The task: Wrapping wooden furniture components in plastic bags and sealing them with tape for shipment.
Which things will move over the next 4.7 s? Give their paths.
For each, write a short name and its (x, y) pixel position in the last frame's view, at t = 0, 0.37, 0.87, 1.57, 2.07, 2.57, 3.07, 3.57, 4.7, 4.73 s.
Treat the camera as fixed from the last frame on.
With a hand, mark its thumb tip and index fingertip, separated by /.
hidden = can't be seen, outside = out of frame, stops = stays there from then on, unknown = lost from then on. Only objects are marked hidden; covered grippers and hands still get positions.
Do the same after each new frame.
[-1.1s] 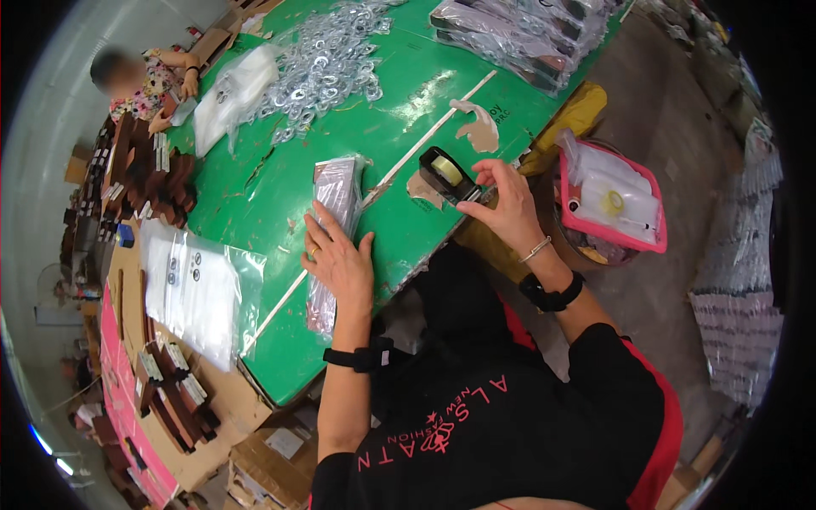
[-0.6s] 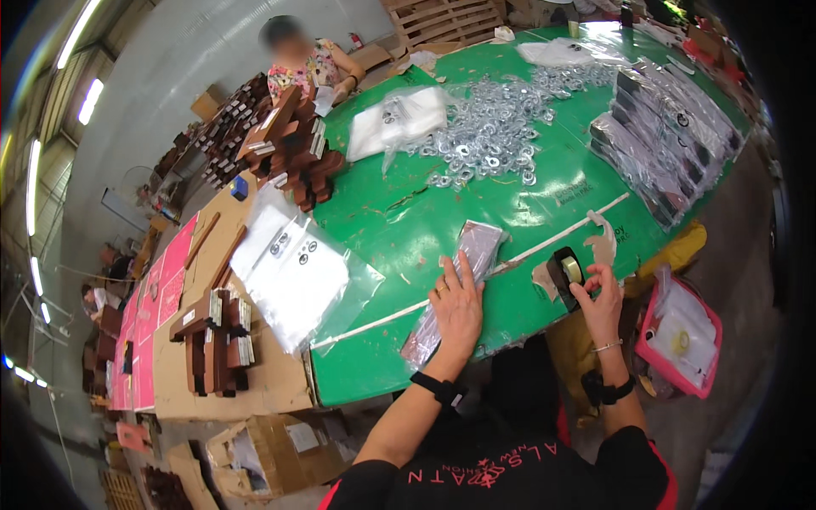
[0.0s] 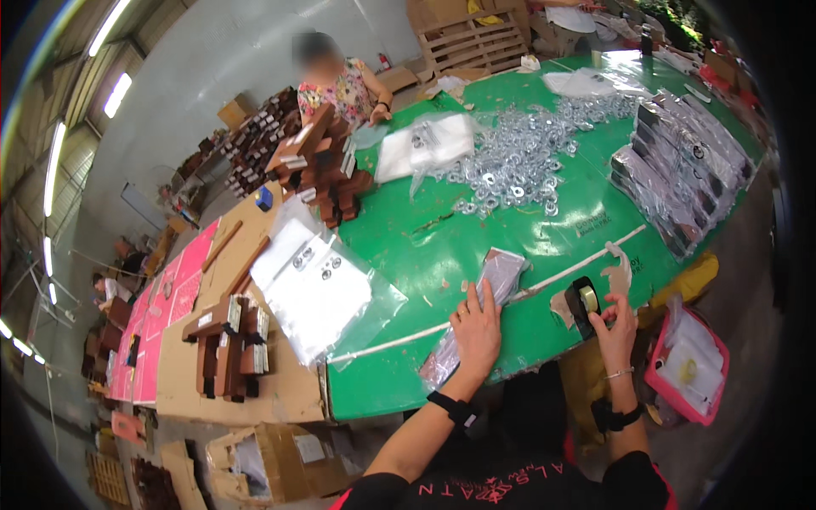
strip of clear tape: hidden hidden hidden (596, 324) (589, 358) (509, 298) (509, 301) (518, 299) (531, 331) (531, 330)
left hand: (495, 307)/(483, 280) (495, 314)/(483, 287) (484, 304)/(476, 278) (487, 302)/(476, 276) (494, 307)/(481, 274) (500, 311)/(487, 274) (497, 308)/(493, 285) (493, 309)/(489, 284) (507, 320)/(484, 284) (507, 318)/(483, 281)
right hand: (594, 317)/(609, 300) (593, 321)/(604, 307) (602, 344)/(604, 337) (597, 329)/(601, 332) (587, 364)/(592, 365) (507, 295)/(513, 296) (510, 305)/(521, 290) (519, 286)/(517, 283) (525, 321)/(528, 321) (525, 319)/(528, 320)

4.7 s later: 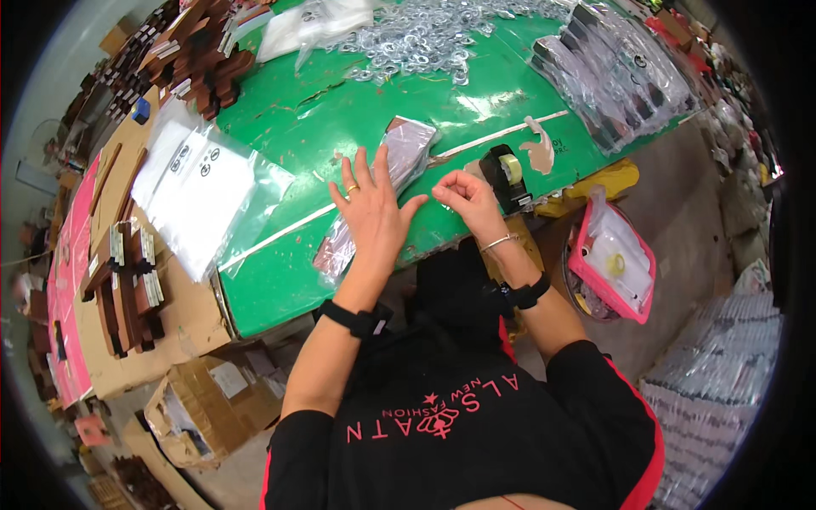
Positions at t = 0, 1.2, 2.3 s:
plastic-wrapped wooden component: (375, 199) (369, 198) (355, 211)
strip of clear tape: (442, 203) (419, 169) hidden
left hand: (413, 190)/(382, 146) (393, 179)/(387, 151) (329, 183)/(361, 176)
right hand: (434, 191)/(438, 192) (410, 176)/(422, 165) (422, 225)/(423, 186)

